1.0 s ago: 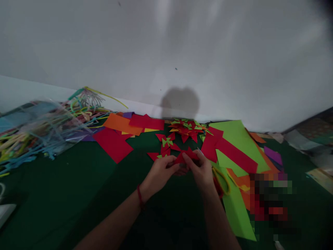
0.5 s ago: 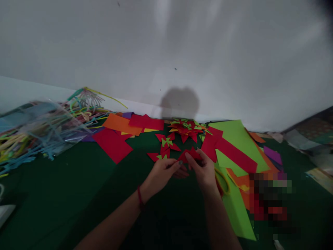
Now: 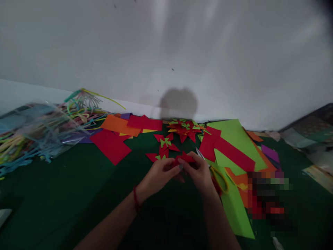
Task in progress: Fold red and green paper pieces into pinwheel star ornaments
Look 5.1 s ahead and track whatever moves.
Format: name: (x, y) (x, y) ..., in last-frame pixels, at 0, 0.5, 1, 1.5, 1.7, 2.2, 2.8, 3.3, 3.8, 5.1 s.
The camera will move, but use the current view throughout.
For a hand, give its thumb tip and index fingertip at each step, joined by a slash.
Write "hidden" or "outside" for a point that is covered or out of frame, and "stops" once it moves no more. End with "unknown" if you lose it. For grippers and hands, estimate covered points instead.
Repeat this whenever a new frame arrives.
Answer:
folded red paper piece: (183, 160) (182, 163) (181, 160) (181, 158) (181, 160) (182, 171) (193, 178) (177, 183) (173, 182) (196, 173)
left hand: (183, 166)/(184, 171) (183, 171)/(186, 177) (181, 166)/(183, 175) (178, 161)/(179, 172) (180, 165)/(181, 171) (171, 168)/(176, 172) (156, 174)/(157, 171) (174, 176)/(174, 179) (169, 178)/(169, 179) (152, 164)/(147, 163)
right hand: (180, 160)/(184, 164) (181, 162)/(185, 168) (182, 157)/(186, 165) (186, 153)/(187, 163) (185, 155)/(185, 165) (187, 167)/(186, 166) (193, 177)/(194, 175) (178, 181)/(177, 181) (176, 179)/(173, 181) (199, 172)/(194, 171)

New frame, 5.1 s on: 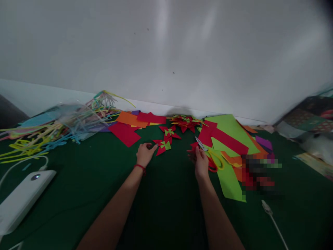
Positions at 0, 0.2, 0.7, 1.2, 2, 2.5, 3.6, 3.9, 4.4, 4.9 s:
folded red paper piece: (194, 150) (189, 149) (182, 153) (181, 150) stops
red and green paper pinwheel star: (164, 145) (165, 145) (165, 143) (178, 136) (180, 135) (178, 132) (174, 135) (176, 136) (179, 138) (177, 137)
left hand: (159, 145)/(154, 146) (165, 146)/(156, 144) (165, 146)/(161, 146) (175, 137)/(176, 134) (175, 135)/(176, 136) (171, 132)/(171, 136) (174, 136)/(177, 136) (175, 138)/(178, 138) (173, 138)/(179, 135) (173, 138)/(178, 135)
right hand: (196, 148)/(193, 149) (192, 148)/(190, 149) (184, 150)/(185, 146) (184, 136)/(182, 140) (185, 134)/(184, 137) (185, 134)/(183, 131) (177, 141)/(179, 135) (179, 141)/(180, 137) stops

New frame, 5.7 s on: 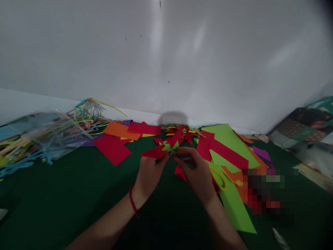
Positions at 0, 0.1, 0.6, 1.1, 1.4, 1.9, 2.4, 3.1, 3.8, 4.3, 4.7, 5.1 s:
red and green paper pinwheel star: (171, 148) (171, 147) (174, 149) (175, 152) (173, 152) (189, 152) (181, 162) (190, 145) (172, 148) (172, 150) (172, 152) (173, 153)
left hand: (169, 153)/(172, 152) (171, 152)/(173, 152) (172, 154)/(178, 151) (174, 159)/(177, 153) (171, 158)/(174, 153) (168, 154)/(171, 146) (177, 161)/(182, 161) (167, 148)/(168, 141) (169, 153)/(172, 156) (169, 156)/(173, 156) (169, 157)/(175, 153) (172, 159)/(177, 148)
right hand: (179, 159)/(179, 150) (185, 156)/(185, 149) (191, 156)/(186, 154) (185, 156)/(187, 153) (180, 161)/(180, 156) (197, 154)/(196, 155) (192, 163)/(187, 166) (198, 150)/(200, 147) (180, 159)/(179, 150) (176, 160)/(178, 155) (176, 161)/(176, 155) (178, 163)/(175, 159)

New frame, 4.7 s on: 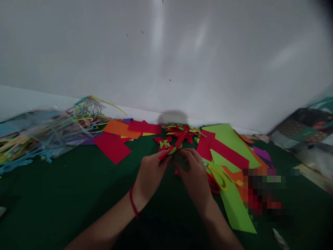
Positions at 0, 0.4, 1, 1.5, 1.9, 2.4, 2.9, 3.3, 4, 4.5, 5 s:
red and green paper pinwheel star: (173, 151) (175, 152) (173, 151) (171, 155) (172, 160) (167, 150) (171, 150) (174, 149) (159, 175) stops
left hand: (171, 156)/(176, 152) (173, 158)/(178, 147) (172, 155)/(177, 148) (173, 158)/(179, 150) (174, 161)/(180, 152) (168, 152)/(169, 149) (169, 152)/(171, 147) (173, 154)/(175, 147) (148, 169)/(149, 163) (181, 170)/(180, 167) (180, 169)/(178, 168)
right hand: (177, 161)/(177, 154) (179, 162)/(176, 158) (178, 163)/(176, 158) (182, 163)/(177, 155) (183, 165)/(181, 155) (193, 158)/(196, 151) (186, 159)/(190, 149) (189, 154)/(190, 157) (181, 174)/(183, 170) (183, 175)/(184, 173) (188, 169)/(183, 168)

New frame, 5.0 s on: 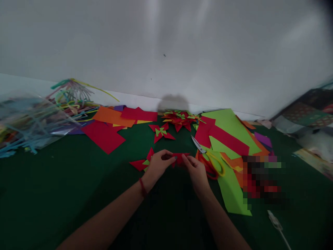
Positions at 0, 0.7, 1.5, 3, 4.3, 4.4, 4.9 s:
folded red paper piece: (179, 159) (181, 166) (182, 174) (186, 157) (181, 164) (181, 164) (183, 167)
left hand: (176, 157)/(174, 156) (179, 163)/(177, 165) (184, 169)/(179, 175) (170, 148)/(173, 148) (178, 157)/(176, 166) (177, 157)/(175, 166) (183, 167)/(180, 173)
right hand: (184, 157)/(179, 156) (184, 158)/(182, 162) (186, 157)/(185, 166) (195, 155)/(191, 151) (184, 162)/(184, 167) (184, 162)/(183, 167) (187, 158)/(186, 166)

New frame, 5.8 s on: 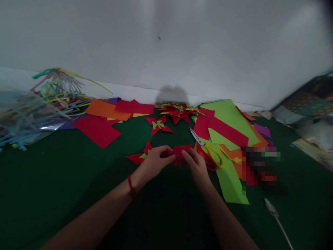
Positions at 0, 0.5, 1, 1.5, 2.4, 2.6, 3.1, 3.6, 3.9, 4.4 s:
folded red paper piece: (180, 153) (182, 153) (182, 154) (189, 149) (164, 156) (167, 157) (165, 163) (164, 158) (163, 158) (160, 154)
red and green paper pinwheel star: (144, 157) (144, 157) (144, 157) (144, 157) (141, 161) (140, 162) (143, 164) (143, 163) (141, 162) (138, 161)
left hand: (177, 155)/(177, 158) (181, 158)/(182, 159) (178, 152)/(178, 162) (145, 146)/(147, 146) (148, 160)/(149, 152) (147, 161)/(151, 156) (150, 164)/(153, 162) (149, 164)/(151, 163) (147, 162)/(150, 162) (146, 161)/(148, 164)
right hand: (183, 153)/(180, 156) (183, 152)/(182, 154) (183, 152)/(180, 153) (186, 148)/(187, 148) (161, 158)/(159, 154) (164, 158)/(163, 155) (165, 160)/(160, 165) (166, 160)/(164, 157) (165, 161)/(165, 154) (158, 168)/(154, 165)

